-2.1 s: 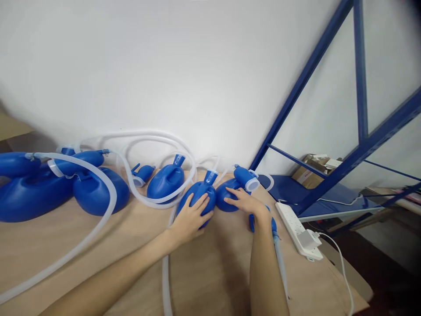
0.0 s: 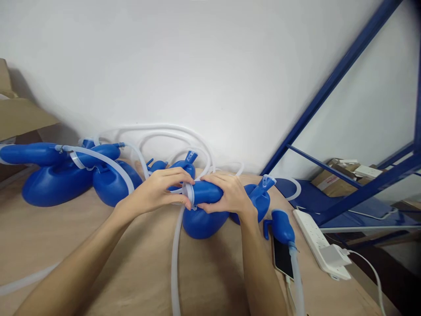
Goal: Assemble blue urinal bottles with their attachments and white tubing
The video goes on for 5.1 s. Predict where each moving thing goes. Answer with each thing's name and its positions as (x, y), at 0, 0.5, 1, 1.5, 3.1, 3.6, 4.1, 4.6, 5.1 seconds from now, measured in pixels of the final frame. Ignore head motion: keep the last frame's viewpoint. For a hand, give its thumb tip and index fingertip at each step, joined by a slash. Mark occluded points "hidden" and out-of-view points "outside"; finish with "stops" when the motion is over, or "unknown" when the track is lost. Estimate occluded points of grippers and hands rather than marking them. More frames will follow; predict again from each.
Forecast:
blue funnel attachment with handle: (206, 193) (195, 190) (203, 177) (196, 177) (197, 187) (219, 178) (212, 185) (189, 185) (190, 183)
translucent cap with strap: (188, 195) (177, 194) (171, 196) hidden (122, 233) (122, 233) (135, 225) (148, 217) (148, 217)
white rubber ring: hidden (180, 192) (188, 172) (180, 174) (162, 196) hidden hidden hidden hidden
left hand: (195, 204)/(195, 188) (182, 197)/(178, 184) (182, 209)/(187, 188) (181, 197)/(183, 193) (165, 200)/(152, 206) unknown
right hand: (198, 204)/(198, 180) (188, 200)/(189, 180) (193, 185)/(199, 165) (187, 186)/(193, 166) (190, 199)/(192, 177) (213, 184)/(214, 171) (204, 195)/(205, 176) (204, 204)/(204, 168) (212, 191)/(212, 184)

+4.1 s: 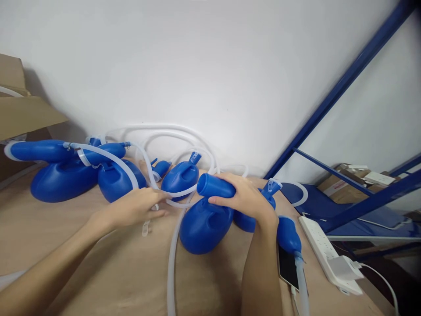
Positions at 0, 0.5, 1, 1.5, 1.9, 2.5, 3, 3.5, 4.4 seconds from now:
blue funnel attachment with handle: (216, 187) (193, 187) (194, 184) (190, 182) (192, 184) (191, 186) (191, 186) (191, 188) (176, 186)
translucent cap with strap: (142, 222) (151, 215) stops
right hand: (208, 197)/(210, 178) (208, 207)/(208, 170) (216, 194)/(216, 186) (211, 185)/(209, 186) (212, 191)/(212, 192) (211, 183)/(213, 189) (214, 183)/(216, 185) (214, 185)/(214, 191) (191, 197)/(199, 191)

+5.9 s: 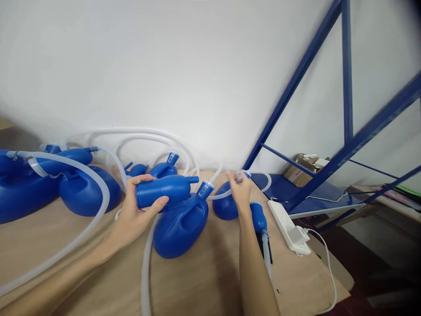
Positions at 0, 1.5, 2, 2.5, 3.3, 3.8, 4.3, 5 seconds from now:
blue funnel attachment with handle: (164, 191) (238, 186) (240, 187) (243, 193) (241, 194) (242, 195) (243, 198) (244, 199)
white corrugated tube: (236, 180) (232, 215) (232, 218) (234, 220) stops
left hand: (165, 196)/(151, 182) (227, 182)/(235, 180) (227, 181)/(235, 181) (232, 182)/(232, 184) (234, 185)/(235, 181) (226, 182)/(230, 182) (228, 176)/(231, 172) (228, 173)/(230, 176)
right hand: (225, 175)/(232, 183) (236, 197)/(242, 199) (234, 200)/(239, 191) (236, 202)/(238, 192) (236, 203)/(237, 191) (236, 203)/(238, 193) (237, 205)/(236, 196) (237, 206)/(236, 196)

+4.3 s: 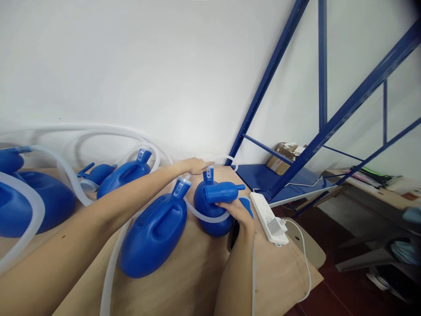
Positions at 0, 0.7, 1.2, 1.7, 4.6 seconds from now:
translucent cap with strap: (71, 226) (71, 226) (71, 226) (71, 226) (75, 234)
white corrugated tube: (210, 219) (211, 221) (211, 220) (206, 220) (212, 229)
left hand: (207, 170)/(211, 165) (207, 167)/(210, 170) (208, 167)/(212, 167) (204, 165)/(209, 165) (91, 219)/(92, 219)

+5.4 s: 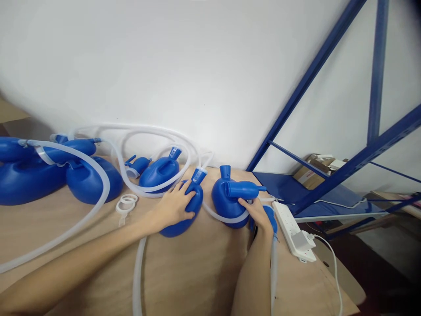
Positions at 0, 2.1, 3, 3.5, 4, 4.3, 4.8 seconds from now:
blue funnel attachment with handle: (243, 190) (235, 178) (256, 186) stops
white corrugated tube: (229, 220) (252, 197) (272, 203) (298, 210) hidden outside (117, 288)
left hand: (191, 215)/(196, 197) (233, 200)/(222, 181) (246, 193)/(247, 186) (208, 187)/(219, 183) (21, 124)/(33, 90) (105, 148)/(108, 148) (134, 154)/(136, 156)
right hand: (237, 195)/(240, 189) (267, 169)/(271, 164) unknown

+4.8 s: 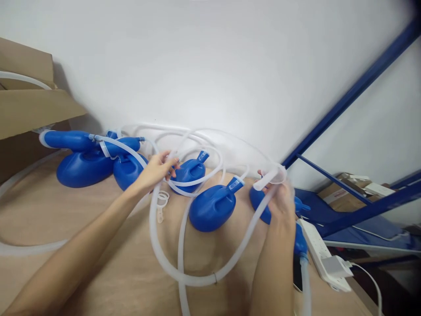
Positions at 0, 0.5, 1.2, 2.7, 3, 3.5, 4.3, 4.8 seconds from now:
blue urinal bottle: (212, 207) (212, 207) (239, 223) (242, 225) (239, 234) stops
white corrugated tube: (187, 279) (223, 294) (220, 292) (216, 282) stops
left hand: (182, 158)/(180, 158) (219, 195)/(218, 186) (218, 200)/(217, 192) (254, 219)/(240, 194) (240, 192)/(240, 179) (238, 186)/(235, 186) (229, 173)/(229, 173) (236, 191)/(232, 187)
right hand: (278, 166)/(269, 168) (250, 190)/(256, 184) (252, 185)/(246, 180) (241, 188)/(243, 194) (239, 202)/(244, 190) (232, 206)/(230, 191) (233, 214)/(227, 194) (232, 216)/(224, 194)

